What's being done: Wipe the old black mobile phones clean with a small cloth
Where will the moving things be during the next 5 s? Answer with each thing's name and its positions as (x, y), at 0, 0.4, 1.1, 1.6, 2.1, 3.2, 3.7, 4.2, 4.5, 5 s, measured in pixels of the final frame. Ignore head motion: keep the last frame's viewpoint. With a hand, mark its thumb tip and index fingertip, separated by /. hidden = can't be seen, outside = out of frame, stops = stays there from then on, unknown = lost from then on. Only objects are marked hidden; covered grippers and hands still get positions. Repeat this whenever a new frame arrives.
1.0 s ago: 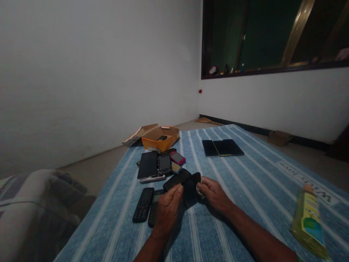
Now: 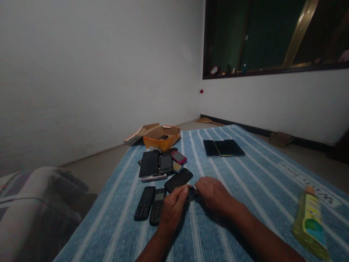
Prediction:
black smartphone: (193, 193) (196, 192) (196, 194) (199, 192) (200, 191) (200, 191) (200, 191) (196, 190) stops
small white cloth: (196, 186) (190, 190) (199, 190) (212, 185) (216, 186) (221, 181) (222, 182) (218, 182) stops
left hand: (188, 189)/(192, 188) (188, 190)/(193, 195) (190, 190)/(193, 199) (190, 190)/(193, 200) (190, 190)/(190, 201) (188, 190)/(190, 201) (187, 191)/(190, 201) (186, 189)/(187, 202) stops
right hand: (199, 190)/(199, 194) (195, 191)/(193, 196) (201, 192)/(201, 193) (213, 186)/(212, 191) (213, 186)/(214, 190) (217, 168)/(216, 173) (216, 168)/(217, 169) unknown

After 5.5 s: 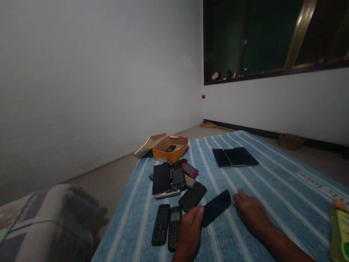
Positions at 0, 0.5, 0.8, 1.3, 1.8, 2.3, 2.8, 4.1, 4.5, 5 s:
black smartphone: (215, 207) (216, 207) (215, 208) (209, 215) (212, 214) (218, 210) (216, 210) (220, 207) (220, 206) (215, 210)
small white cloth: (235, 202) (235, 204) (234, 197) (232, 195) (230, 193) (228, 192) (230, 194) (212, 215) (218, 206) (223, 197)
left hand: (204, 206)/(206, 220) (204, 206)/(207, 219) (204, 207)/(206, 220) (205, 208)/(208, 221) (207, 211)/(211, 223) (207, 210)/(211, 223) (203, 207)/(206, 220) (209, 213)/(215, 213) (208, 211)/(214, 211) (207, 210)/(212, 212)
right hand: (242, 201)/(237, 204) (238, 208)/(236, 212) (239, 201)/(230, 197) (211, 207)/(201, 202) (215, 204)/(213, 209) (234, 196)/(221, 188) (231, 196)/(222, 189) (220, 220)/(207, 211) (221, 219)/(208, 211) (230, 202)/(218, 196)

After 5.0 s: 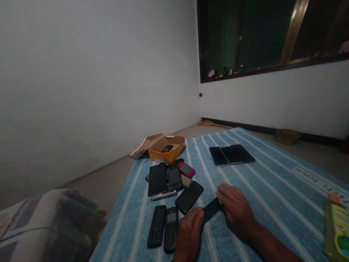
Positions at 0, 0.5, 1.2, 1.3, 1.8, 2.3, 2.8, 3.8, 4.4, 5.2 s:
black smartphone: (212, 210) (213, 208) (213, 208) (214, 208) (213, 208) (212, 209) (207, 209) (205, 204) (207, 204) (208, 207)
small white cloth: (219, 196) (227, 192) (226, 193) (226, 193) (224, 195) (221, 197) (221, 199) (207, 226) (207, 228) (223, 194)
left hand: (203, 210)/(209, 212) (202, 210)/(208, 213) (203, 214)/(209, 216) (204, 214)/(210, 213) (205, 214)/(210, 211) (205, 210)/(210, 213) (197, 207)/(201, 208) (193, 205)/(195, 203) (194, 205)/(199, 204) (197, 210)/(201, 208)
right hand: (226, 201)/(214, 195) (228, 193)/(220, 187) (226, 193)/(220, 188) (226, 193)/(220, 188) (223, 194)/(217, 190) (221, 196)/(215, 192) (219, 198)/(211, 195) (206, 224)/(200, 220) (207, 229)/(199, 220) (220, 197)/(216, 191)

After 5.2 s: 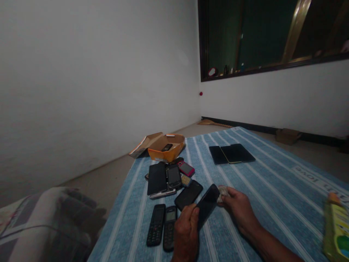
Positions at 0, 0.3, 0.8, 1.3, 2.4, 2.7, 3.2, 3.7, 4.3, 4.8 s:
small white cloth: (222, 194) (222, 195) (215, 197) (210, 207) (196, 229) (195, 227) (211, 205) (212, 206) (215, 200) (223, 188)
left hand: (196, 209)/(200, 208) (198, 211)/(203, 209) (202, 213)/(207, 216) (202, 213)/(208, 216) (198, 230)/(201, 229) (199, 234)/(199, 215) (198, 217)/(201, 210) (205, 207)/(211, 202) (207, 214)/(211, 215) (201, 214)/(206, 213)
right hand: (219, 196)/(215, 190) (221, 195)/(215, 189) (220, 202)/(209, 194) (217, 210)/(204, 202) (202, 236)/(191, 224) (201, 238)/(189, 226) (220, 212)/(205, 201) (222, 214)/(208, 202) (225, 206)/(211, 198) (229, 193)/(216, 186)

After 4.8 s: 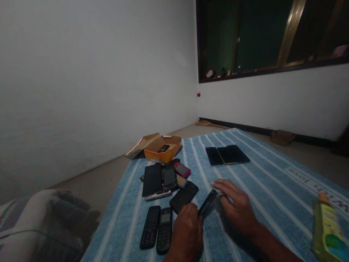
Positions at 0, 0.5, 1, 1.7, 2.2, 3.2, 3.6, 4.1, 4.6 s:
black smartphone: (207, 205) (205, 208) (208, 206) (209, 204) (203, 215) (205, 211) (208, 212) (206, 221) (203, 222)
small white cloth: (217, 190) (210, 202) (203, 213) (198, 224) (210, 200) (215, 193) (213, 201) (209, 211) (204, 213)
left hand: (196, 216)/(201, 215) (198, 214)/(203, 215) (198, 215)/(204, 215) (194, 224)/(199, 223) (196, 224)/(199, 223) (196, 221)/(199, 217) (195, 223)/(200, 216) (193, 227)/(202, 217) (190, 230)/(193, 208)
right hand: (223, 194)/(210, 187) (218, 206)/(204, 199) (210, 212)/(199, 212) (205, 221)/(193, 221) (216, 202)/(206, 201) (222, 196)/(211, 191) (223, 196)/(211, 191) (216, 212)/(210, 218) (211, 214)/(205, 218)

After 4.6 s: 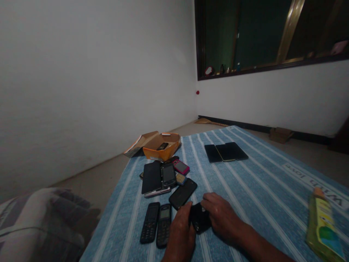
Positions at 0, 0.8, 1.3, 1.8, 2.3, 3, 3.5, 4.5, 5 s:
black smartphone: (201, 217) (204, 221) (204, 219) (207, 218) (206, 216) (207, 209) (209, 206) (204, 206) (202, 208)
small white cloth: (203, 208) hidden hidden hidden (208, 215) (208, 211) (222, 192) (219, 194) (218, 194)
left hand: (188, 225)/(192, 204) (201, 235)/(200, 207) (198, 234)/(197, 206) (199, 236)/(198, 206) (200, 233)/(200, 210) (201, 222)/(201, 221) (199, 217)/(200, 221) (191, 207)/(195, 222) (188, 202)/(192, 219)
right hand: (209, 209)/(203, 213) (203, 216)/(199, 216) (207, 215)/(202, 216) (216, 203)/(210, 208) (213, 219)/(206, 220) (215, 218)/(203, 213) (224, 193)/(215, 188) (221, 195)/(212, 190) (222, 196)/(213, 191)

